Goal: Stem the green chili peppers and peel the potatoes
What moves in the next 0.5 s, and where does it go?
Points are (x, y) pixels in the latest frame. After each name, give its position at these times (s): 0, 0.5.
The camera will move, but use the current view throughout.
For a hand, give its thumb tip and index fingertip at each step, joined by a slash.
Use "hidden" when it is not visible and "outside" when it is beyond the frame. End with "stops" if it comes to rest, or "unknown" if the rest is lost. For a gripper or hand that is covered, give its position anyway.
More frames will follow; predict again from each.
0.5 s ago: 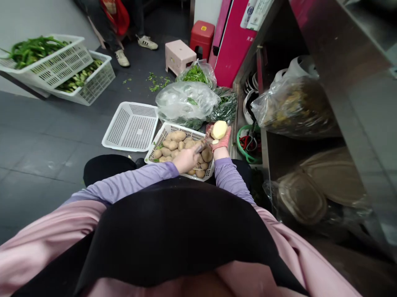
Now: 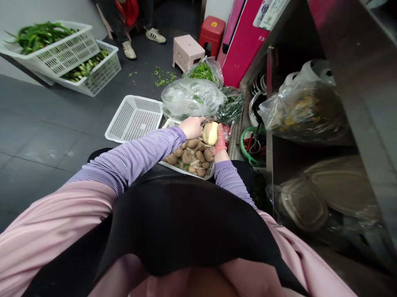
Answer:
partly peeled potato: (210, 134) (218, 130)
metal vegetable peeler: (205, 121) (204, 139)
left hand: (203, 129)/(208, 123) (200, 148)/(205, 138)

